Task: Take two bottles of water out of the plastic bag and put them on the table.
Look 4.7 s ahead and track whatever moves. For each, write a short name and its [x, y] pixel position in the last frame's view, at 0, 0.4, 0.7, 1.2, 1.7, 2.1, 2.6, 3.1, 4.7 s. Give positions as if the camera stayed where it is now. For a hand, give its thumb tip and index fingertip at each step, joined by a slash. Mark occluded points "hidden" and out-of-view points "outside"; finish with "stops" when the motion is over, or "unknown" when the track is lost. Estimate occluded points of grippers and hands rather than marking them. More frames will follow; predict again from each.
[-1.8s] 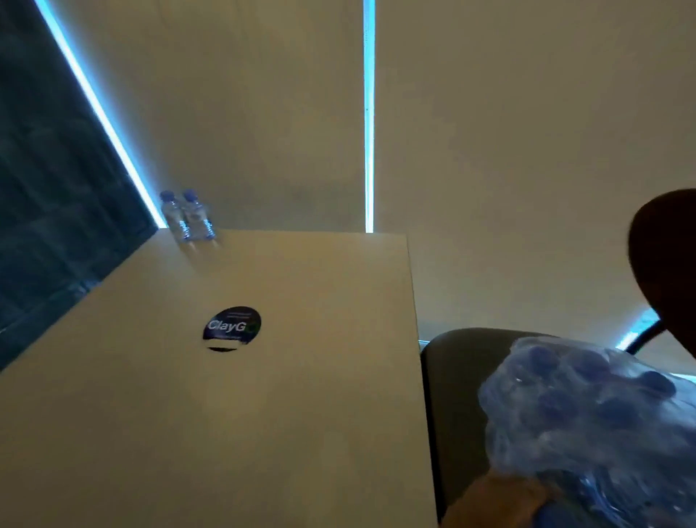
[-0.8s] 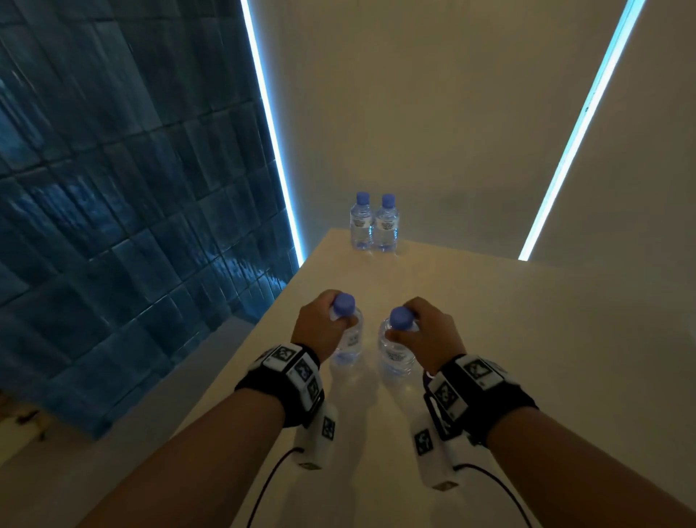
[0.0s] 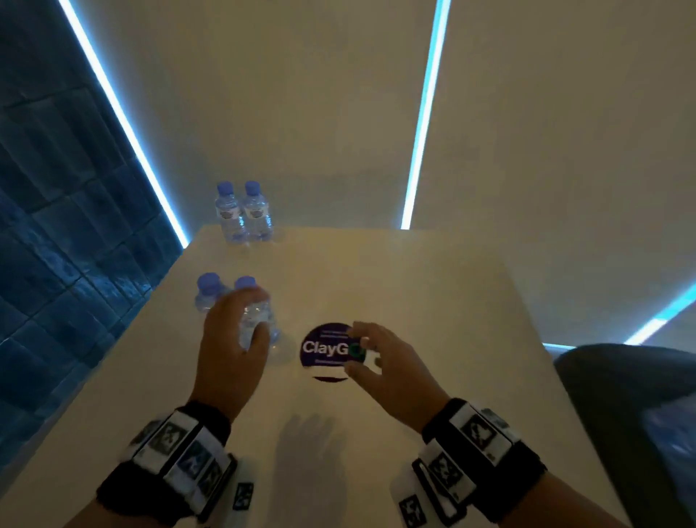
small water bottle with blue cap: hidden outside outside outside outside outside [326, 322] [295, 317] hidden
small water bottle with blue cap: outside outside outside outside outside outside [383, 347] [328, 323] [329, 320]
clear plastic bag of bottles: [674, 446] [674, 446] [674, 446] outside outside outside hidden hidden outside
left hand: [268, 321]/[273, 294] outside outside outside outside outside [327, 307]/[330, 290] [291, 283]/[288, 281] outside
right hand: [346, 359]/[346, 327] outside outside outside outside outside [384, 332]/[380, 306] [318, 303]/[323, 295] outside

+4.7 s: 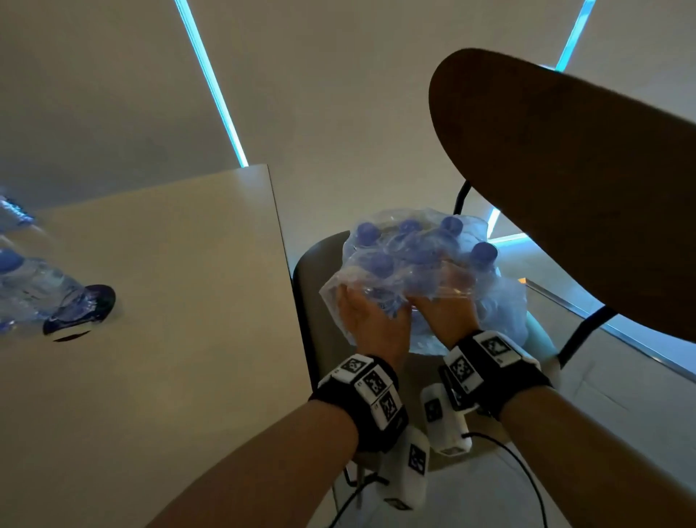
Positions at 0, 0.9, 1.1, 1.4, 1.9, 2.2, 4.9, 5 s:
small water bottle with blue cap: [383, 299] [250, 396] [7, 409] outside outside stops
small water bottle with blue cap: [426, 283] [212, 348] [129, 373] outside outside stops
small water bottle with blue cap: hidden hidden hidden hidden hidden hidden [256, 409] [136, 413]
clear plastic bag of bottles: [422, 278] [401, 277] stops
left hand: [411, 296]/[353, 278] [219, 396]/[224, 347] outside outside outside outside [272, 389]/[271, 345] [175, 394]/[171, 352]

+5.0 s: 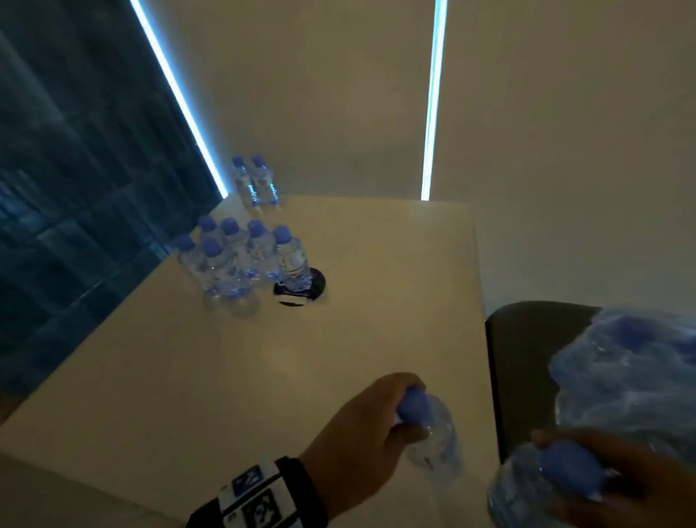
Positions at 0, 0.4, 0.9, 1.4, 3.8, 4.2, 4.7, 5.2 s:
small water bottle with blue cap: [428, 433] [258, 293] [251, 277] [250, 271] stops
small water bottle with blue cap: hidden [307, 301] [280, 279] stops
small water bottle with blue cap: hidden hidden hidden hidden [341, 379] [318, 294] [307, 282] [295, 292]
small water bottle with blue cap: hidden hidden hidden hidden [434, 348] [329, 250] [319, 250] [322, 245]
left hand: [431, 420]/[431, 378] [252, 281]/[257, 265] [244, 249]/[249, 244] [286, 297]/[310, 279] [347, 383]/[353, 343] [315, 294]/[318, 275] [298, 271]/[311, 252] [204, 295]/[219, 276]

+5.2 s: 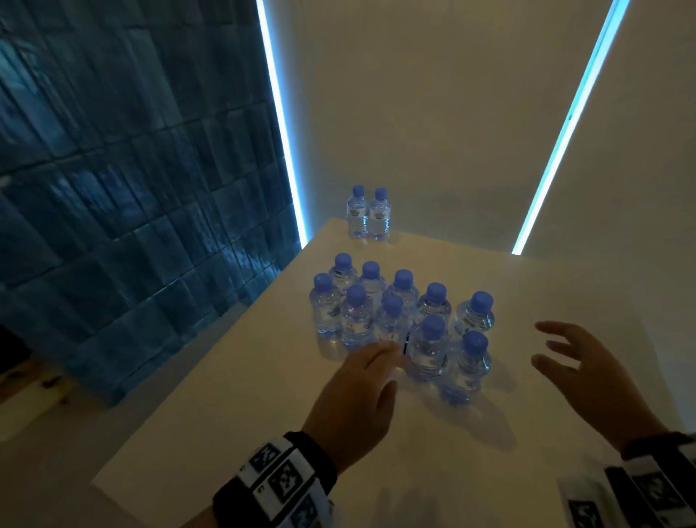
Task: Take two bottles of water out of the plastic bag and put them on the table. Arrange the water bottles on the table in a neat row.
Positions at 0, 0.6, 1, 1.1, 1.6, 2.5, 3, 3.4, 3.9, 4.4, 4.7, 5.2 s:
small water bottle with blue cap: [344, 278] [344, 278] [340, 277] [340, 279] [378, 220] [405, 221] [405, 211] stops
small water bottle with blue cap: [371, 284] [371, 284] [368, 286] [368, 287] [411, 226] [428, 225] [423, 215] stops
small water bottle with blue cap: [402, 292] [402, 292] [402, 292] [402, 292] [402, 292] [402, 292] [402, 292] [402, 292] [399, 295] [467, 235] [498, 241] [478, 237]
small water bottle with blue cap: [326, 306] [326, 306] [326, 306] [326, 306] [326, 306] [326, 306] [326, 306] [326, 306] [323, 300] [391, 226] [447, 231] [452, 234]
left hand: [396, 379]/[411, 356] [332, 242]/[342, 230] [342, 268]/[355, 261] [344, 268]/[355, 263] [381, 201]/[393, 200] [409, 200]/[415, 200] [381, 192]/[395, 192] [338, 278]/[351, 275] [320, 280]/[335, 277] [394, 201]/[405, 204] [450, 208]/[460, 211] [458, 211]/[466, 213]
right hand: [532, 357]/[532, 325] [370, 257]/[371, 238] [368, 275]/[370, 272] [370, 274]/[370, 270] [414, 209]/[414, 203] [435, 212]/[430, 194] [449, 203]/[448, 189] [396, 276]/[391, 262] [398, 272]/[395, 271] [472, 209]/[471, 201] [504, 217]/[499, 213] [484, 210]/[479, 209]

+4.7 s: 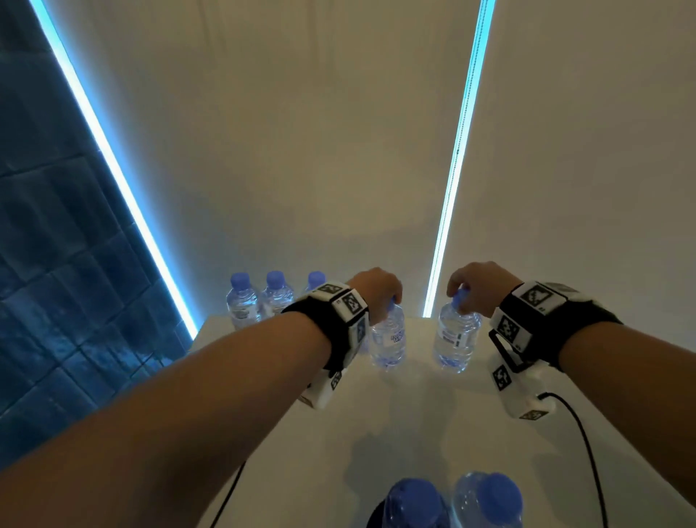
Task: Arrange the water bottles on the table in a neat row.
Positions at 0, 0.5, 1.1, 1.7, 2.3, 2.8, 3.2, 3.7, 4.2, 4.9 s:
small water bottle with blue cap: [457, 332] [422, 322] [418, 316] stops
small water bottle with blue cap: [415, 505] [415, 505] [415, 505] [415, 505] [385, 479] [287, 339] [277, 332] [269, 328] stops
small water bottle with blue cap: [387, 334] [388, 325] [383, 315] stops
small water bottle with blue cap: outside outside outside outside outside [211, 354] [240, 334] [232, 332] stops
small water bottle with blue cap: outside outside outside outside outside outside outside outside outside [314, 364]
small water bottle with blue cap: outside outside outside outside outside hidden hidden hidden outside [367, 370]
left hand: [384, 301]/[397, 299] [388, 291]/[397, 289] [375, 304]/[403, 275] outside [228, 518]/[251, 483] [211, 324]/[226, 313] [244, 301]/[257, 293] [233, 304]/[256, 279] outside [314, 330]/[324, 327]
right hand: [460, 304]/[449, 295] [424, 289]/[415, 285] [439, 314]/[429, 274] [420, 520]/[368, 489] [371, 448]/[362, 468] [283, 313]/[276, 308] [272, 300]/[268, 293] [305, 291]/[283, 274] outside [368, 348]/[357, 332]

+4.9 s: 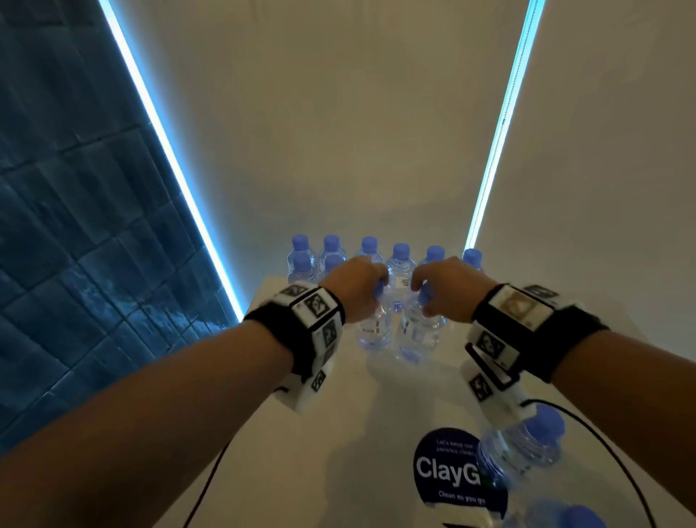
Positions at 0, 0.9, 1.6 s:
small water bottle with blue cap: [420, 324] [410, 302] [410, 302]
small water bottle with blue cap: [560, 517] [560, 517] outside
left hand: [375, 286]/[383, 284] [384, 274]/[407, 255] outside/[569, 511]
right hand: [425, 303]/[412, 290] [459, 280]/[445, 258] [560, 450]/[537, 416]

